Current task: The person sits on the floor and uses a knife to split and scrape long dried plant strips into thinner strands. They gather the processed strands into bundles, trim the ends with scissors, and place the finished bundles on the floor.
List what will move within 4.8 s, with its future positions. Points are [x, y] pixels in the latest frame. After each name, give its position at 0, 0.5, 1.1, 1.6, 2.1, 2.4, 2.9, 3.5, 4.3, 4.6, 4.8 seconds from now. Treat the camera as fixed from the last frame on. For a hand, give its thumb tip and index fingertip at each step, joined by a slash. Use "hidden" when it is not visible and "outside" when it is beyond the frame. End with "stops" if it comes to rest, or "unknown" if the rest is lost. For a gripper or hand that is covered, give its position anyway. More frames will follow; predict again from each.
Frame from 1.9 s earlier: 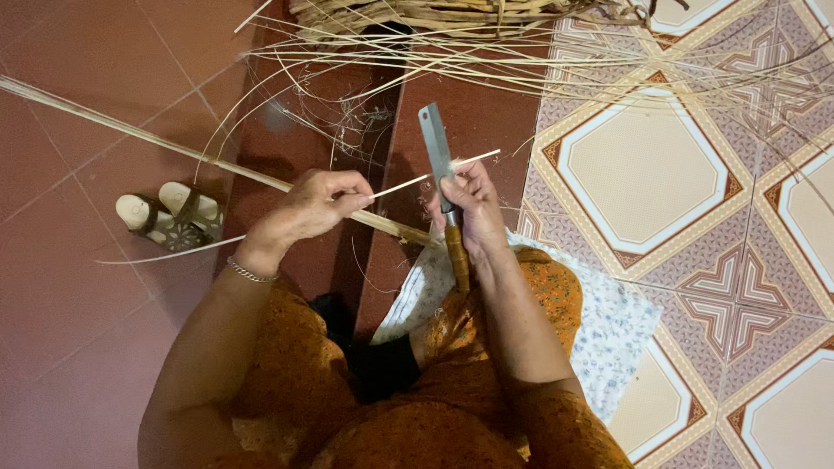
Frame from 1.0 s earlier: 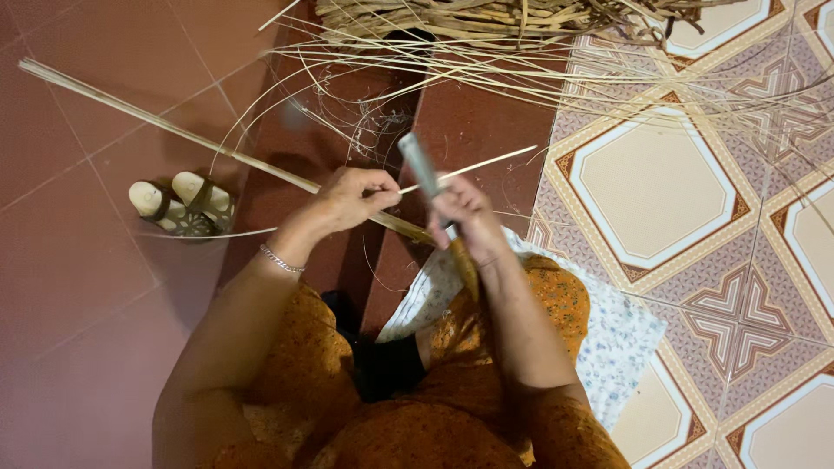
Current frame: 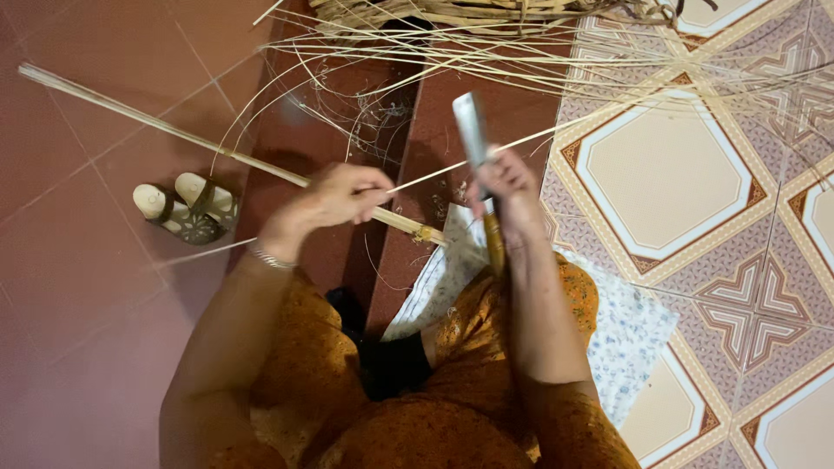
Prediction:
knife with wooden handle: [483, 186] [434, 219] [442, 209] [466, 195] [477, 190] [431, 210] [448, 203] [470, 192] [429, 219] [451, 200] [466, 194]
thin pale plant strip: [410, 184] [453, 175] [456, 172] [433, 177] [392, 180] [431, 177] [412, 185] [365, 188] [442, 178] [416, 181] [396, 184]
left hand: [387, 196]/[390, 197] [406, 199]/[412, 193] [398, 197]/[395, 201] [374, 201]/[369, 208] [331, 197]/[328, 207] [387, 200]/[389, 193] [389, 197]/[387, 202] [327, 198]/[324, 207] [401, 199]/[400, 204] [375, 198]/[373, 205] [346, 198]/[344, 205]
right hand: [480, 165]/[474, 162] [423, 201]/[418, 193] [438, 190]/[437, 189] [463, 174]/[460, 170] [476, 166]/[476, 167] [426, 187]/[427, 186] [446, 180]/[448, 179] [472, 170]/[474, 166] [424, 194]/[424, 192] [451, 180]/[454, 178] [468, 171]/[470, 170]

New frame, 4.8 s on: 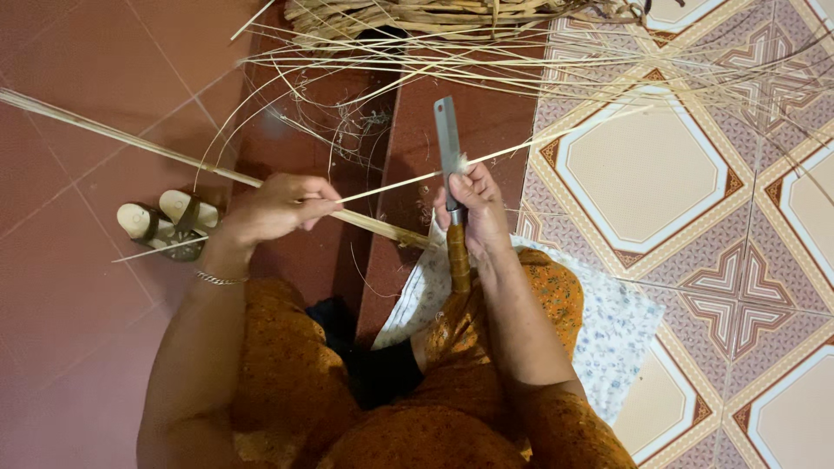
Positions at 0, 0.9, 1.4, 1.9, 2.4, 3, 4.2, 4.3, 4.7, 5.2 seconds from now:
knife with wooden handle: [453, 197] [438, 206] [494, 186] [469, 199] [441, 218] [449, 221] [478, 195] [473, 196] [472, 195] [497, 190]
thin pale plant strip: [384, 189] [360, 202] [278, 202] [242, 175] [314, 145] hidden hidden hidden hidden hidden
small bundle of long flat plant strips: [215, 169] [215, 169] [215, 169] [215, 169] [215, 169] [215, 169] [215, 169] [221, 172] [205, 147] [202, 140]
left hand: [335, 205]/[334, 212] [367, 206]/[366, 210] [289, 204]/[290, 211] [241, 180]/[242, 177] [303, 144]/[310, 141] [591, 97]/[614, 52] [361, 220]/[363, 222] [356, 216]/[361, 219] [355, 174]/[354, 171] [352, 160]/[350, 156]
right hand: [454, 174]/[457, 173] [436, 185]/[439, 183] [495, 154]/[497, 154] [453, 178]/[480, 134] [456, 175]/[446, 161] [440, 176]/[451, 158] [473, 164]/[471, 152] [471, 157]/[464, 150] [449, 170]/[448, 188] [470, 177]/[469, 179]

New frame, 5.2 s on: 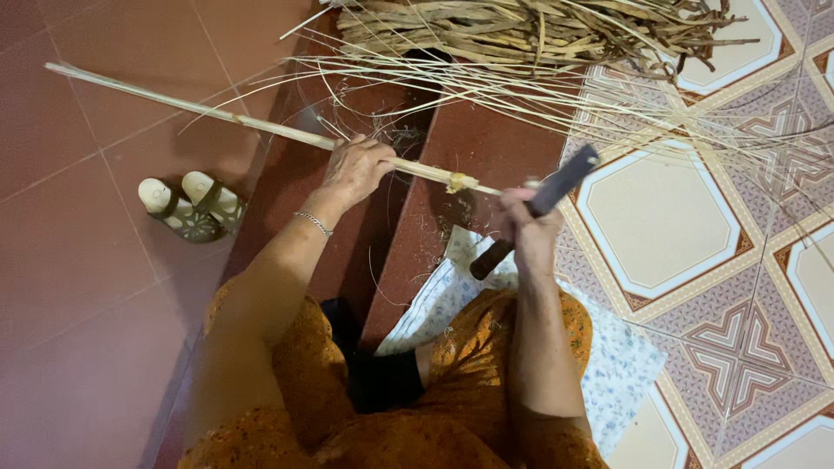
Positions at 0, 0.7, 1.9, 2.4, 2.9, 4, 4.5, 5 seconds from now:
knife with wooden handle: [534, 211] [827, 331] outside [784, 353] [726, 273] [747, 282] [762, 294] [777, 307]
long flat yellowish plant strip: [306, 138] [517, 198] [523, 226] [517, 266] [481, 177] [380, 223] [453, 169] [515, 123]
small bundle of long flat plant strips: [267, 126] [263, 126] [255, 145] [247, 144] stops
left hand: [393, 166]/[391, 162] [398, 165]/[394, 158] [402, 187]/[408, 167] [464, 253]/[481, 241] [449, 257]/[455, 244] [243, 231]/[239, 214] [101, 225]/[106, 218] [223, 162]/[214, 138]
right hand: [510, 195]/[509, 197] outside outside outside [770, 249]/[747, 244] [795, 240]/[784, 252] unknown

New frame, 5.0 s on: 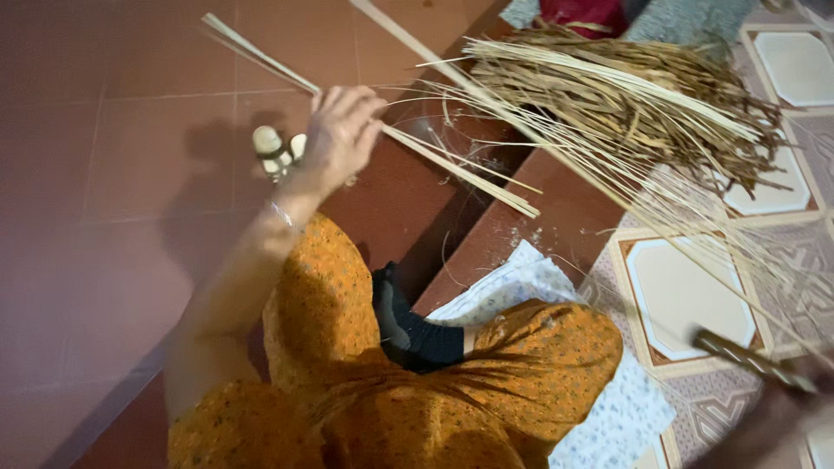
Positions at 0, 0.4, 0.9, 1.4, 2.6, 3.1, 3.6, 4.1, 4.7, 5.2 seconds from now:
knife with wooden handle: [788, 375] [593, 230] [607, 215] [531, 224] [553, 212] [541, 214] [570, 214] [554, 215] [557, 216] [609, 246]
long flat yellowish plant strip: [586, 176] [504, 165] [468, 142] [487, 158] [535, 159] [512, 160] [515, 157] [490, 155] [469, 154] [432, 156]
left hand: [386, 121]/[387, 102] [509, 187]/[517, 160] [444, 152]/[441, 148] [486, 182]/[488, 178] [477, 183]/[478, 184] [499, 190]/[496, 190] [482, 186]/[480, 189] [486, 188]/[488, 185] [491, 190]/[489, 190] [469, 184]/[475, 180]
right hand: outside [628, 207]/[606, 193] [664, 195]/[627, 164] [533, 200]/[529, 180] [553, 194]/[553, 189] [544, 198]/[541, 189] [578, 199]/[578, 185] [557, 197]/[555, 189] [561, 197]/[559, 185] [651, 212]/[648, 200]

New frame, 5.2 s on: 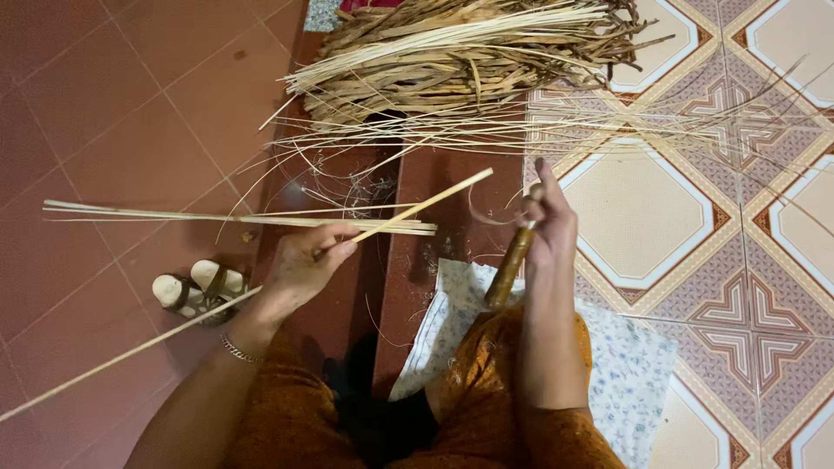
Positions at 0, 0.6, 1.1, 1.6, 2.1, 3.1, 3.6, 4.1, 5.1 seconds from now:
knife with wooden handle: [525, 228] [405, 264] [476, 227] [551, 211] [542, 214] [561, 215] [592, 215] [585, 208] [629, 219]
long flat yellowish plant strip: [254, 290] [264, 310] [262, 301] [246, 236] [238, 226] [190, 243] [222, 251] [222, 251] hidden
small bundle of long flat plant strips: [241, 219] [241, 219] [241, 219] [241, 219] [241, 219] [193, 233] [217, 255] stops
left hand: [350, 248]/[356, 239] [372, 245]/[377, 253] [366, 249]/[371, 258] [354, 229]/[358, 234] [343, 244]/[362, 204] [296, 252]/[298, 239] [438, 311]/[447, 283] [431, 296]/[444, 280] [460, 207]/[466, 186]
right hand: [547, 175]/[540, 160] [395, 250]/[385, 229] [473, 205]/[476, 204] [571, 178]/[563, 163] [560, 183]/[556, 178] [586, 187]/[582, 177] [621, 187]/[615, 181] [614, 181]/[607, 178] [662, 198]/[658, 188]

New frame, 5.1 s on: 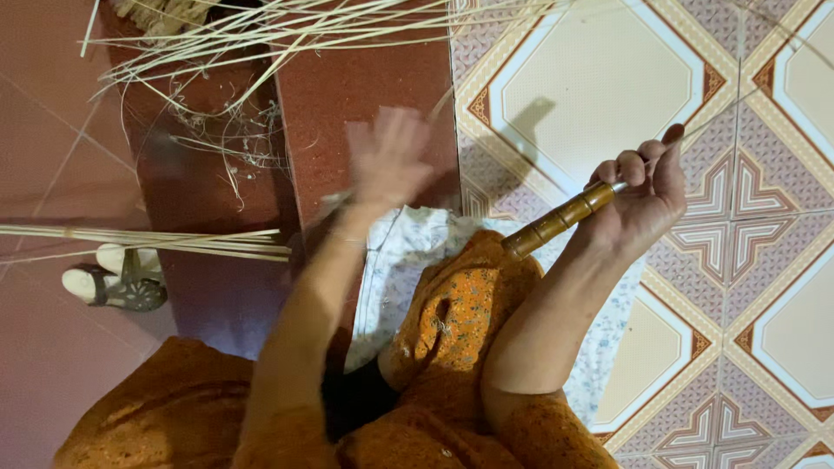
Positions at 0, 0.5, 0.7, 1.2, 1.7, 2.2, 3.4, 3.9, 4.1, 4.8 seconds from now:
knife with wooden handle: [628, 180] [636, 175] [636, 182] [634, 195] [596, 188] [577, 196] [587, 215] [606, 239] stops
bunch of thin scraped strands: [378, 22] [378, 22] [378, 22] [378, 22] [378, 22] [436, 42] [477, 63] [437, 187] [370, 229] [284, 297]
left hand: [407, 152]/[412, 123] [432, 247]/[438, 210] [348, 211]/[348, 181] [396, 306]/[413, 280] [337, 131]/[330, 86] [395, 75]/outside [383, 92]/[375, 89] [385, 165]/[381, 151] [332, 212]/[335, 192] [298, 271]/[296, 265]
right hand: [681, 149]/[679, 131] [685, 143]/[684, 125] [691, 153]/[688, 134] [681, 164]/[669, 158] [622, 165]/[626, 142] [590, 179]/[614, 163] [621, 179]/[651, 173] [567, 167]/[533, 151] [494, 192]/[482, 179] [267, 316]/[269, 310]

